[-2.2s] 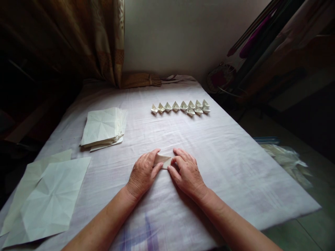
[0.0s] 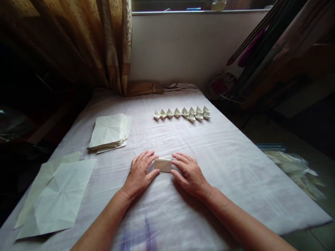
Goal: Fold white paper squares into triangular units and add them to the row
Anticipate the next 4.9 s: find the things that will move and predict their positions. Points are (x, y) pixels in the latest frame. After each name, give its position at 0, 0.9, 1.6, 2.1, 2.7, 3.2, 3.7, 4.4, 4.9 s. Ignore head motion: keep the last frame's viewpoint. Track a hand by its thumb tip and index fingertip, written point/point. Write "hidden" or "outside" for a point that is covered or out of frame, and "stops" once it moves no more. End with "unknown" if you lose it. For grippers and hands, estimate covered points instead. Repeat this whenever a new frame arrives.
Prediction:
small folded white paper: (163, 165) (156, 141) stops
left hand: (155, 169)/(157, 157) (146, 144)/(151, 143) (145, 145)/(151, 144) (147, 149)/(150, 149) (149, 149)/(151, 152) (149, 148)/(150, 150) (149, 147)/(149, 147) stops
right hand: (173, 170)/(169, 164) (157, 147)/(158, 149) (156, 144)/(153, 145) (156, 147)/(154, 149) (162, 148)/(158, 148) (161, 149)/(156, 148) stops

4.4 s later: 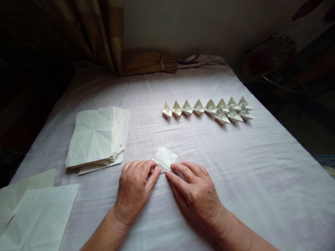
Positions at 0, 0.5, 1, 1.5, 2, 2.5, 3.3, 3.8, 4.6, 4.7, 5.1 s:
left hand: (158, 168)/(156, 168) (157, 168)/(155, 166) (157, 168)/(155, 169) (157, 168)/(155, 171) (158, 168)/(155, 171) (157, 168)/(155, 170) (157, 179)/(162, 171) (145, 189)/(152, 175) (159, 180)/(154, 180) (161, 177)/(155, 178) (157, 171)/(155, 179)
right hand: (174, 180)/(166, 173) (174, 180)/(166, 172) (174, 179)/(166, 173) (173, 179)/(164, 170) (172, 179)/(163, 170) (171, 179)/(163, 170) (171, 180)/(163, 170) (171, 180)/(163, 171) (171, 179)/(165, 174) (172, 179)/(165, 173) (182, 175)/(172, 166)

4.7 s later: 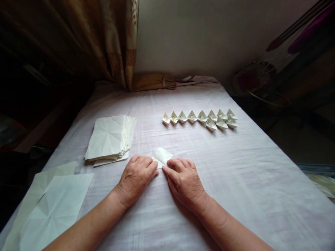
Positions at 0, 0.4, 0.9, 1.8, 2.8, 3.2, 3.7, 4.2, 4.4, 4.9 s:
small folded white paper: (161, 158) (161, 159) (159, 170) (156, 169) stops
left hand: (159, 170)/(153, 171) (156, 165)/(153, 171) (150, 177)/(156, 174) (151, 187)/(159, 178) (150, 186)/(158, 180) (150, 186)/(157, 182) (150, 185)/(158, 181) stops
right hand: (167, 172)/(162, 168) (175, 169)/(167, 161) (168, 177)/(163, 178) (162, 169)/(164, 172) (162, 168)/(164, 172) (168, 173)/(166, 175) (163, 168)/(164, 172) (163, 168)/(164, 171) stops

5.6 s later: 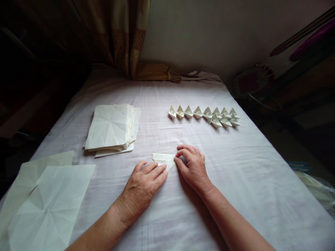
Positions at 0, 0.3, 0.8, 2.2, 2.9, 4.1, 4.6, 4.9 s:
small folded white paper: (164, 161) (164, 161) (164, 161) (165, 160) (167, 163) (170, 170) (167, 174) (167, 175)
left hand: (160, 177)/(168, 173) (162, 179)/(168, 174) (158, 179)/(166, 176) (158, 177)/(167, 172) (166, 173)/(165, 174) (160, 179)/(166, 173) (157, 180)/(166, 173) (156, 180)/(166, 173)
right hand: (177, 157)/(176, 159) (171, 164)/(173, 158) (175, 159)/(175, 158) (169, 164)/(172, 156) (176, 163)/(175, 163) (185, 169)/(178, 162) (183, 172)/(178, 172) (182, 174)/(176, 174)

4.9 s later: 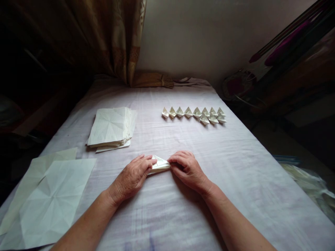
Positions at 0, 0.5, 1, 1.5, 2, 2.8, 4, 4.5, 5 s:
left hand: (149, 169)/(158, 163) (153, 176)/(159, 168) (152, 171)/(157, 169) (150, 167)/(148, 169) (149, 165)/(148, 168) (147, 165)/(148, 166) (151, 166)/(148, 167) (151, 166)/(150, 165) (154, 167)/(157, 166)
right hand: (173, 164)/(167, 164) (168, 166)/(165, 168) (165, 167)/(163, 169) (165, 163)/(167, 167) (165, 162)/(168, 167) (165, 162)/(165, 164) (168, 161)/(167, 164) (167, 163)/(166, 165) (162, 166)/(154, 160)

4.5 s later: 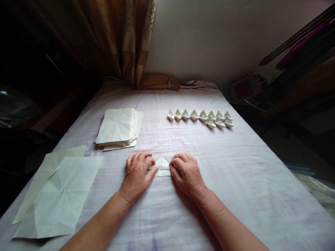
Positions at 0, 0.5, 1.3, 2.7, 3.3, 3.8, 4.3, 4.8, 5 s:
left hand: (155, 167)/(155, 165) (159, 168)/(161, 167) (160, 169)/(162, 167) (153, 166)/(156, 163) (146, 165)/(149, 163) (167, 187)/(167, 168) (156, 185)/(158, 168) stops
right hand: (172, 165)/(171, 167) (167, 167)/(159, 161) (169, 167)/(162, 154) (162, 177)/(156, 173) (176, 178)/(168, 171) (175, 178)/(168, 170) (176, 176)/(171, 165) (175, 181)/(172, 169) (178, 180)/(175, 169)

